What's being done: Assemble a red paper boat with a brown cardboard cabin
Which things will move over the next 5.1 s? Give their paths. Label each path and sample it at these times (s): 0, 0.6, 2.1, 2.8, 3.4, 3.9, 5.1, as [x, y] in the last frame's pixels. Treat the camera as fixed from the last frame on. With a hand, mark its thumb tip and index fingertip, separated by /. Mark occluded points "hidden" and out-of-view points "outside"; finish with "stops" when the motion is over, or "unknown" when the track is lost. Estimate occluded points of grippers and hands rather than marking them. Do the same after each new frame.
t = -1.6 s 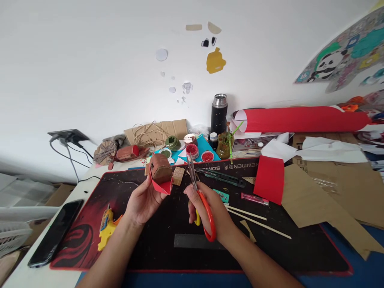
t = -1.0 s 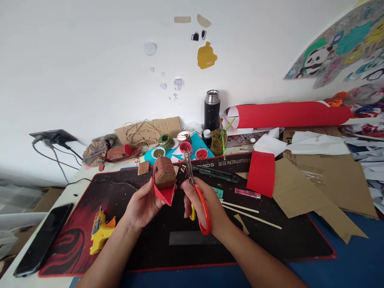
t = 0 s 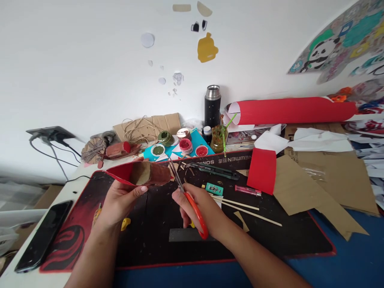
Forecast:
red paper boat with brown cardboard cabin: [143, 174] [143, 178] [157, 170] [135, 165] [152, 175] [151, 176] [158, 167]
scissors with orange and yellow handles: [187, 198] [185, 201] [194, 189] [187, 193] [187, 196] [188, 196] [197, 184]
left hand: [148, 185]/[137, 162] [146, 190]/[140, 166] [150, 170]/[157, 168] [149, 173]/[132, 162] [164, 184]/[143, 169] [165, 185]/[142, 169] [152, 167]/[157, 162]
right hand: [171, 192]/[178, 204] [167, 197]/[180, 210] [176, 183]/[184, 194] [178, 189]/[174, 195] [171, 191]/[177, 204] [171, 191]/[179, 205] [180, 178]/[188, 189]

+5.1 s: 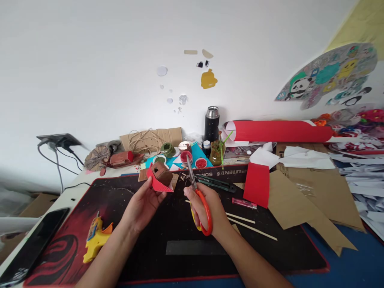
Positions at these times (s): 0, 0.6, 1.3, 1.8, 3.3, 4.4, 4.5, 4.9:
red paper boat with brown cardboard cabin: [160, 176] [174, 187] [175, 189] [170, 194] [175, 188] stops
left hand: [155, 176]/[160, 171] [168, 183]/[177, 183] [171, 188]/[177, 187] [166, 191]/[176, 191] [169, 185]/[174, 183] [173, 186]/[177, 184] stops

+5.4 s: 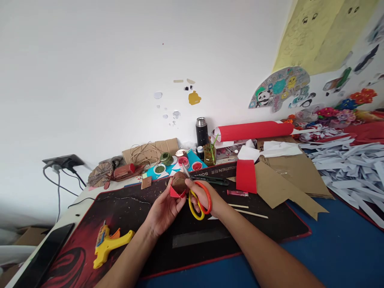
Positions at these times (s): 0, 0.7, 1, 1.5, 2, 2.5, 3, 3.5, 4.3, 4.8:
red paper boat with brown cardboard cabin: [179, 185] [170, 179] [162, 178] [163, 179] [170, 185] [172, 187] [172, 187] [173, 187] [162, 178] [172, 182]
left hand: [174, 184]/[178, 181] [167, 183]/[169, 178] [165, 182]/[161, 173] [171, 184]/[165, 176] [181, 191]/[173, 181] [182, 194]/[170, 181] [183, 194]/[173, 181] [183, 193]/[172, 180] [157, 180]/[163, 176] [167, 182]/[173, 179]
right hand: [183, 178]/[189, 195] [186, 174]/[190, 188] [188, 173]/[189, 183] [189, 173]/[189, 182] [184, 177]/[190, 187] [184, 178]/[190, 187] [185, 178]/[191, 189] [184, 178]/[191, 189] [187, 177]/[188, 184] [183, 178]/[189, 189]

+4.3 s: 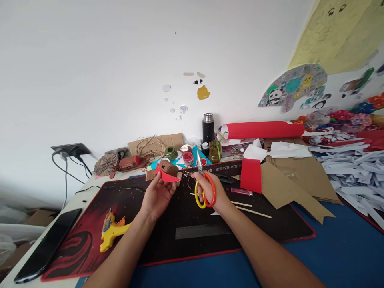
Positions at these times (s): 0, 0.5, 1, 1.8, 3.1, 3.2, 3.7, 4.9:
red paper boat with brown cardboard cabin: [167, 171] [177, 176] [180, 179] [181, 180] [169, 172] [166, 171] [157, 168] [166, 173]
scissors with orange and yellow handles: [202, 178] [200, 179] [198, 180] [197, 180] [199, 179] [199, 179] [195, 180] [193, 187]
left hand: [162, 173]/[168, 169] [171, 175]/[178, 173] [175, 177]/[181, 175] [176, 177]/[181, 176] [165, 172]/[169, 168] [163, 171]/[165, 166] [166, 176]/[156, 164] [172, 181]/[163, 166]
right hand: [193, 172]/[193, 179] [189, 173]/[194, 184] [188, 174]/[193, 186] [188, 174]/[194, 187] [190, 171]/[187, 182] [191, 170]/[187, 181] [189, 176]/[182, 183] [178, 186]/[189, 196]

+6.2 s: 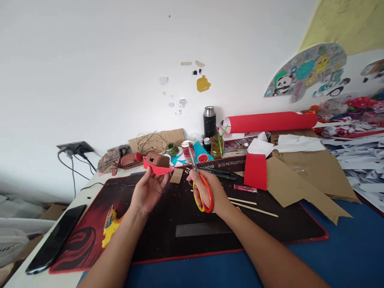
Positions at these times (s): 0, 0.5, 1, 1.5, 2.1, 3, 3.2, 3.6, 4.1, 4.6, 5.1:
red paper boat with brown cardboard cabin: [158, 164] [170, 171] [153, 164] [154, 168] [162, 173] [158, 164] [159, 165] [165, 169] [174, 173] [176, 175] [177, 175]
scissors with orange and yellow handles: [198, 176] [198, 175] [197, 175] [190, 184] [191, 184] [202, 174] [200, 173] [198, 175] [196, 178] stops
left hand: [152, 164]/[157, 162] [163, 168]/[171, 166] [163, 171]/[151, 163] [168, 174]/[146, 161] [175, 179]/[155, 168] [152, 166]/[159, 164] [154, 168]/[161, 163] [160, 169]/[166, 166] [168, 172]/[175, 171] [170, 173]/[178, 172] [170, 174]/[177, 172]
right hand: [189, 170]/[186, 181] [186, 170]/[189, 181] [188, 168]/[186, 181] [177, 182]/[182, 192] [177, 183]/[183, 194] [193, 165]/[190, 177] [192, 166]/[189, 177] [188, 170]/[189, 182] [182, 177]/[188, 184] [179, 181]/[191, 189] [180, 180]/[190, 188]

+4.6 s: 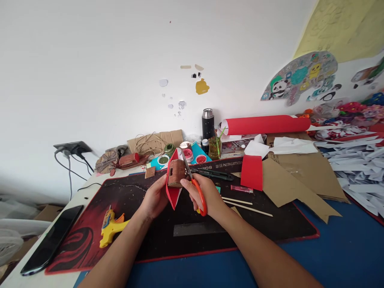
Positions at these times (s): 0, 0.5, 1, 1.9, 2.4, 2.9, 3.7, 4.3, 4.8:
red paper boat with brown cardboard cabin: [175, 176] [176, 176] [173, 178] [179, 185] stops
scissors with orange and yellow handles: [193, 181] [193, 181] [199, 174] [196, 177] stops
left hand: [169, 174]/[176, 173] [169, 175]/[176, 173] [173, 180]/[181, 175] [179, 181]/[185, 173] [180, 181]/[185, 174] [180, 182]/[186, 175] [177, 178]/[184, 174] stops
right hand: [178, 181]/[189, 190] [178, 181]/[188, 188] [188, 168]/[192, 181] [181, 179]/[189, 182] stops

